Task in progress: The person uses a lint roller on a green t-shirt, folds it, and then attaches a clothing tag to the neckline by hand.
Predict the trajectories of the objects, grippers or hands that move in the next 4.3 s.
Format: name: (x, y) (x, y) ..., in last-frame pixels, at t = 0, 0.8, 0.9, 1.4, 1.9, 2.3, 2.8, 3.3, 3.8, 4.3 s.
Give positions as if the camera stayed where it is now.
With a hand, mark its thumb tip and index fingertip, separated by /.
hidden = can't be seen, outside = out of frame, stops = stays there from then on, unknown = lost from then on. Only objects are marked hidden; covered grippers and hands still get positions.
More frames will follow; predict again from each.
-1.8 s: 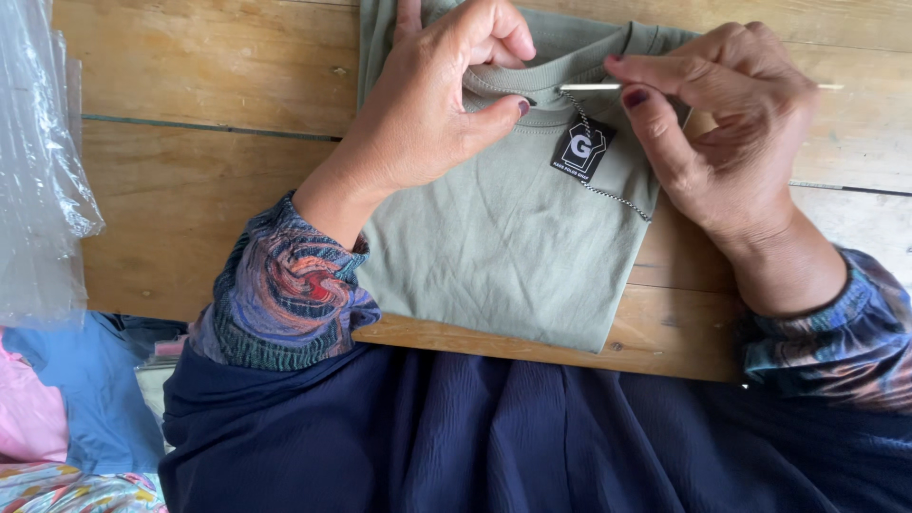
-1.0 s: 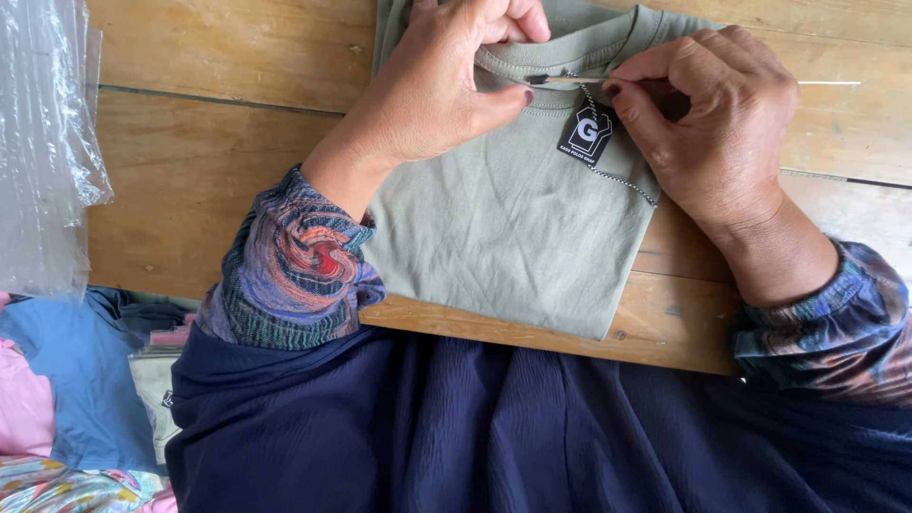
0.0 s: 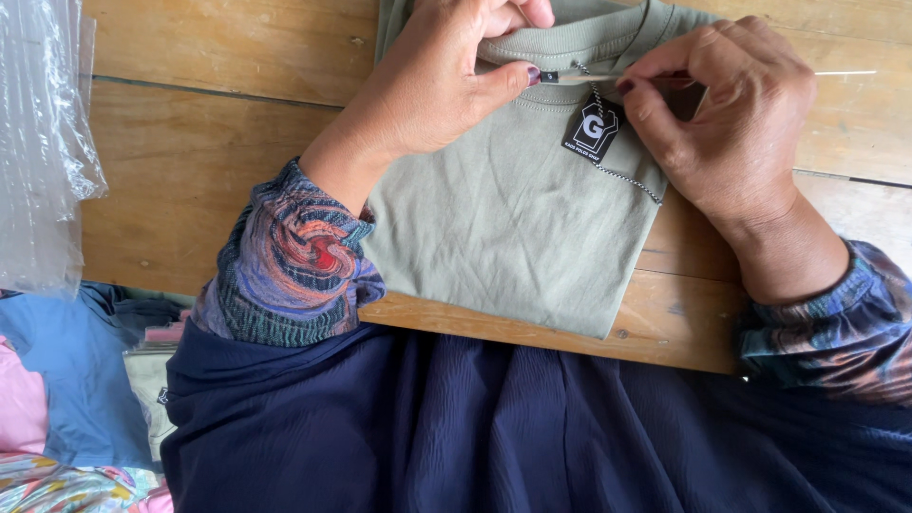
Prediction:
thin wooden skewer: (715, 76) (707, 77) (705, 76) (687, 89) (695, 90) (730, 88) (681, 72) (660, 72) stops
left hand: (532, 72)/(543, 25) (545, 71)/(544, 65) (547, 66)/(543, 63) (539, 84)/(542, 63) (543, 86)/(542, 66) stops
right hand: (635, 79)/(631, 86) (627, 69)/(633, 81) (628, 68)/(632, 79) (626, 75)/(599, 72) (610, 69)/(589, 78) (621, 79)/(606, 77) (591, 78)/(600, 61) (580, 72)/(586, 67) stops

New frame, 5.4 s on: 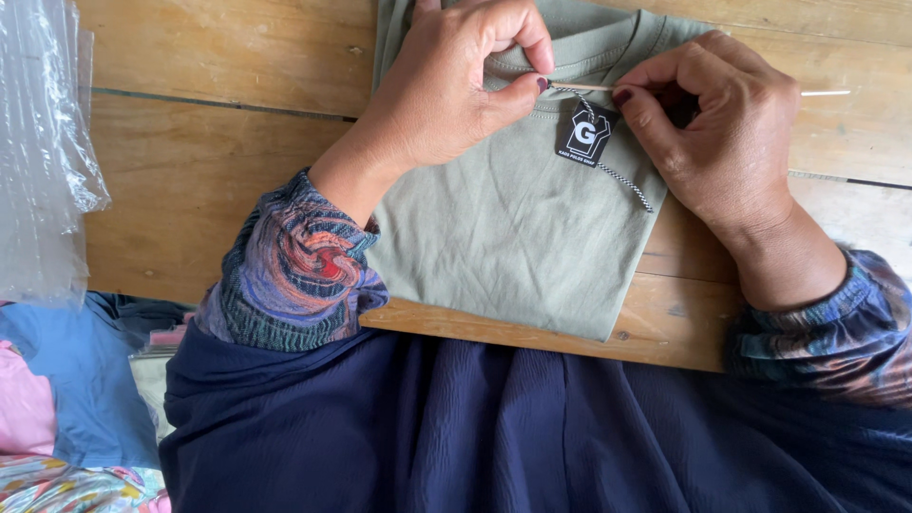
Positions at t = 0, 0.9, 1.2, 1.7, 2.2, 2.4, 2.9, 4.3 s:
thin wooden skewer: (698, 90) (700, 89) (701, 91) (720, 91) (714, 89) (726, 88) (723, 87) (711, 89)
left hand: (537, 79)/(536, 76) (525, 96)/(541, 78) (539, 90)/(535, 81) (534, 86)/(532, 78) (531, 88)/(537, 77) (533, 91)/(536, 76) (533, 86)/(536, 74) (517, 95)/(539, 73)

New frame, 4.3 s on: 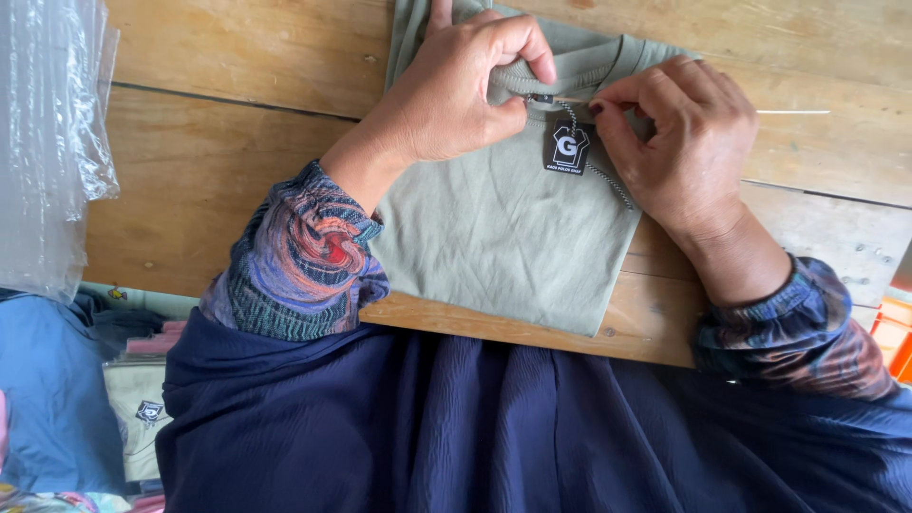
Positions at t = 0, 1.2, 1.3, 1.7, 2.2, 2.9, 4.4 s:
thin wooden skewer: (684, 105) (744, 83) (761, 73) (728, 49) (733, 58) stops
black clothing tag with string: (567, 147) (564, 135) (568, 128) (575, 104) (556, 118) hidden (573, 114)
left hand: (517, 102)/(538, 83) (495, 96)/(479, 100) (481, 102)/(469, 113) (488, 107)/(512, 110) (553, 162)/(537, 104) (516, 80)/(512, 101) (569, 129)/(538, 129)
right hand: (608, 96)/(609, 103) (684, 67)/(675, 75) (703, 56)/(700, 57) (694, 66)/(670, 46) (613, 122)/(582, 128) (587, 140)/(580, 155) (616, 115)/(606, 114)

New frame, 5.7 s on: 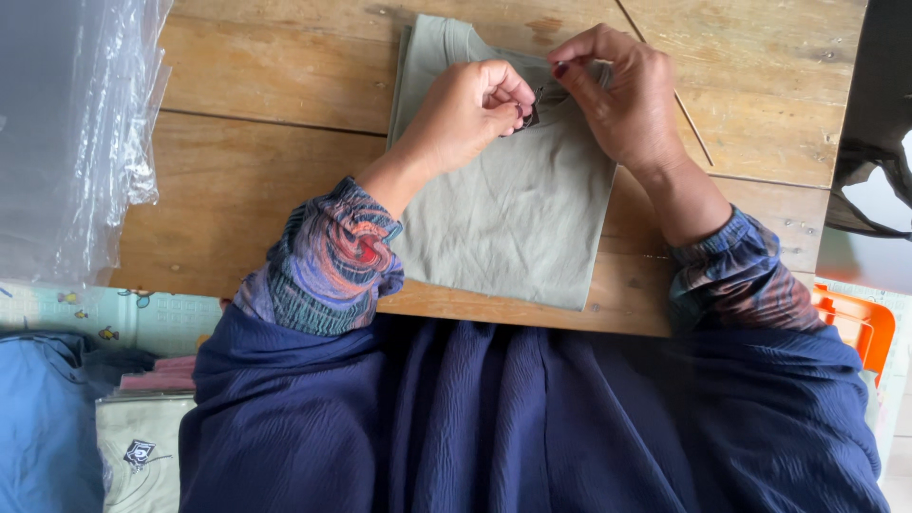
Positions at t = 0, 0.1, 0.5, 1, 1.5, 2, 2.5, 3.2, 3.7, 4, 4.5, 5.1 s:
black clothing tag with string: (527, 117) (526, 114) (529, 109) (535, 112) (534, 114) (527, 113) (536, 109) (539, 102) (526, 121) (523, 120) (536, 125) (524, 120)
left hand: (516, 115)/(530, 108) (524, 101)/(521, 92) (528, 97)/(517, 84) (530, 107)/(527, 92) (516, 93)/(529, 98) (532, 98)/(527, 101) (531, 105)/(523, 107) (526, 110)/(515, 114) (518, 96)/(508, 102) (516, 96)/(507, 102) (533, 107)/(528, 113) (528, 104)/(526, 86)
right hand: (559, 65)/(555, 61) (552, 67)/(550, 64) (551, 90)/(546, 90) (556, 81)/(570, 78) (551, 87)/(551, 90) (547, 92)/(547, 95) (552, 91)/(547, 87) (559, 97)/(563, 97) (562, 109)/(542, 112) (555, 124)/(521, 125) (552, 114)/(545, 116) (549, 94)/(545, 92)

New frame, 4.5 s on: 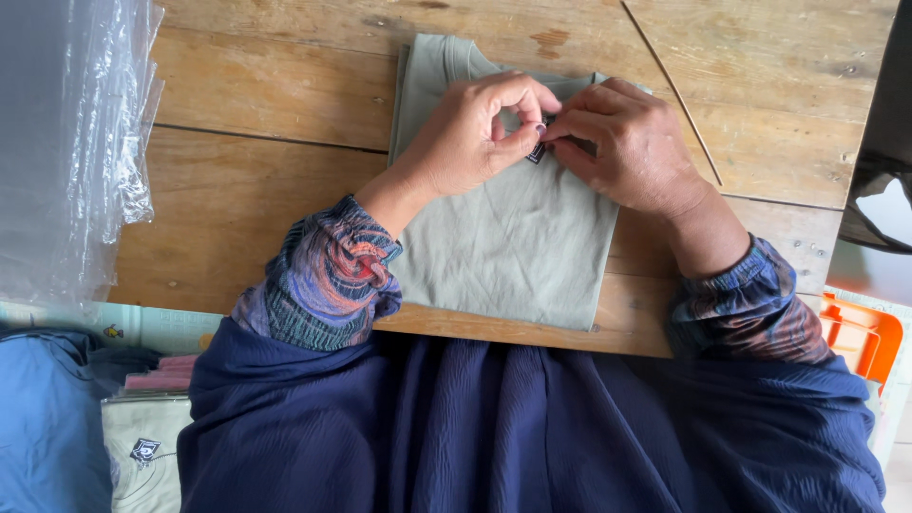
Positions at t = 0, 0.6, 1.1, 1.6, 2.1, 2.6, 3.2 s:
left hand: (533, 129)/(528, 136) (529, 122)/(527, 105) (532, 125)/(520, 116) (521, 126)/(518, 116) (528, 112)/(521, 111) (545, 112)/(542, 128) (533, 120)/(542, 124)
right hand: (554, 132)/(546, 135) (551, 112)/(547, 112) (533, 128)/(532, 134) (547, 113)/(557, 114) (563, 111)/(556, 108) (559, 112)/(557, 119) (556, 105)/(553, 109)

